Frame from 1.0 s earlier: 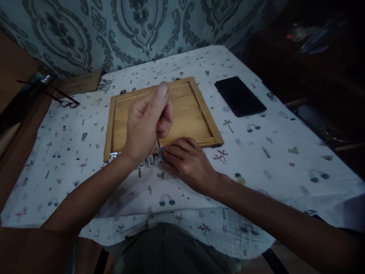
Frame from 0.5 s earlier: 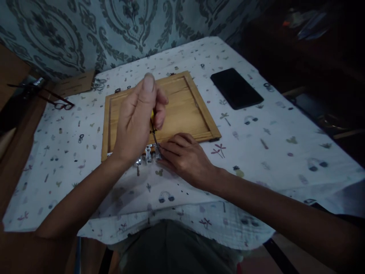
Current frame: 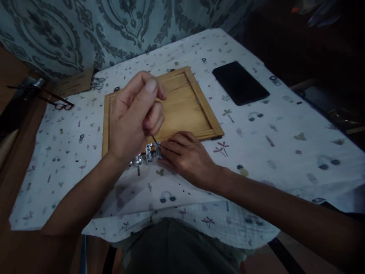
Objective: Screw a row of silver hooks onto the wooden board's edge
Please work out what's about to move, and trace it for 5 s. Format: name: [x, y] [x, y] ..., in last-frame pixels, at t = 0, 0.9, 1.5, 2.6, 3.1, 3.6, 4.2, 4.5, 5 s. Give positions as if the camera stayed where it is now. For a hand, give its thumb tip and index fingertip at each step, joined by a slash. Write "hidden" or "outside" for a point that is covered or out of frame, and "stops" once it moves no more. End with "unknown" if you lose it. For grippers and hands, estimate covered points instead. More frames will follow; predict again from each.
yellow-handled screwdriver: [153, 137] [150, 137] [143, 128] [144, 137] [147, 135] [142, 125] [150, 135] [150, 136] [133, 132]
left hand: [158, 75]/[162, 101] [144, 78]/[154, 106] [148, 71]/[155, 104] [139, 72]/[150, 104] [155, 82]/[157, 109] [148, 74]/[155, 99] [153, 62]/[161, 109] [153, 67]/[160, 110] [110, 73]/[133, 115]

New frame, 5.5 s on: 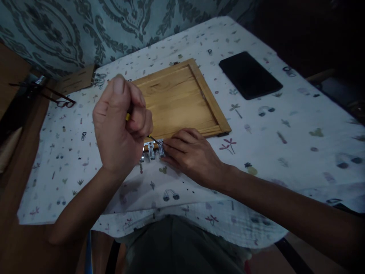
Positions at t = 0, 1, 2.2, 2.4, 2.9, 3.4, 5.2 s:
yellow-handled screwdriver: [139, 127] [154, 136] [160, 139] [161, 139] [156, 136] [153, 140] [50, 154]
left hand: [118, 72]/[142, 106] [127, 83]/[150, 103] [156, 78]/[173, 99] [158, 78]/[176, 100] [146, 67]/[164, 99] [160, 75]/[166, 101] [7, 108]/[19, 118]
right hand: [161, 156]/[163, 149] [162, 156]/[164, 150] [162, 156]/[164, 150] [162, 155]/[164, 151] [162, 156]/[164, 151] [162, 157]/[162, 149] [164, 156]/[160, 133]

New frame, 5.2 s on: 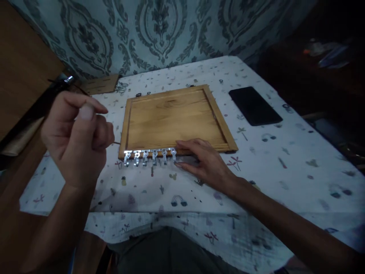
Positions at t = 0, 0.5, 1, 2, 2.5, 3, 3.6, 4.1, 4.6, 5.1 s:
yellow-handled screwdriver: [113, 142] hidden hidden hidden hidden hidden hidden hidden [112, 172] [124, 176]
silver metal hook: hidden hidden hidden hidden hidden hidden hidden [125, 119] [155, 190] [169, 198]
left hand: [99, 104]/[104, 113] [88, 128]/[92, 129] [100, 118]/[101, 120] [118, 100]/[115, 96] [117, 99]/[114, 95] [119, 98]/[116, 93] [116, 103]/[114, 97] [117, 122]/[118, 123] [145, 192]/[149, 186] [157, 200]/[161, 194]

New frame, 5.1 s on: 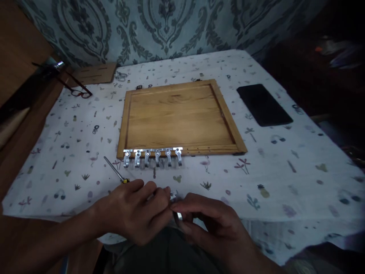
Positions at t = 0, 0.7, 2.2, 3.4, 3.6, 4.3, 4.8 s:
yellow-handled screwdriver: [124, 180] [123, 137] [140, 134] [145, 135] [144, 136] hidden hidden
silver metal hook: [176, 207] [191, 154] [192, 152] [193, 151] [193, 154] stops
left hand: [163, 208]/[166, 201] [172, 145]/[175, 146] [185, 144]/[180, 149] [189, 145]/[184, 152] [188, 146]/[185, 152] [182, 141]/[184, 146] [184, 146]/[188, 152]
right hand: [182, 224]/[173, 210] [193, 165]/[188, 167] [193, 166]/[187, 167] [197, 165]/[194, 169] [208, 160]/[198, 153] [209, 162]/[193, 152] [206, 162]/[187, 153]

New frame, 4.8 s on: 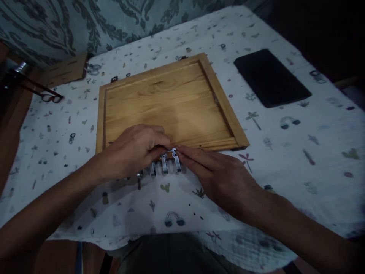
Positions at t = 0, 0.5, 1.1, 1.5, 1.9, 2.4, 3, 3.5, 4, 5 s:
yellow-handled screwdriver: hidden [110, 140] [112, 144] [112, 145] [113, 150] [113, 154] hidden hidden hidden hidden
left hand: [166, 149]/[172, 155] [185, 172]/[167, 158] [179, 170]/[169, 156] stops
right hand: [195, 165]/[171, 157] [197, 166]/[173, 158] [203, 162]/[181, 152] [203, 163]/[181, 154] [201, 165]/[180, 157] [200, 165]/[181, 155] [199, 166]/[181, 156] [196, 168]/[180, 158] [195, 168]/[180, 159] [198, 168]/[180, 161]

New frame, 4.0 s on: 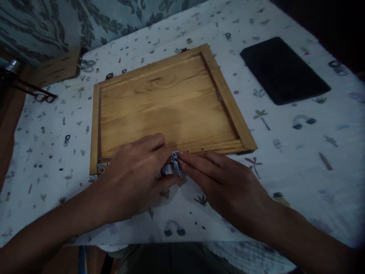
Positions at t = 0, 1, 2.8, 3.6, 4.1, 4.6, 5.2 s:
right hand: [196, 174]/[180, 164] [199, 175]/[179, 166] [204, 174]/[177, 166] [205, 172]/[176, 162] [207, 168]/[172, 166] [204, 173]/[176, 164] [205, 172]/[179, 164]

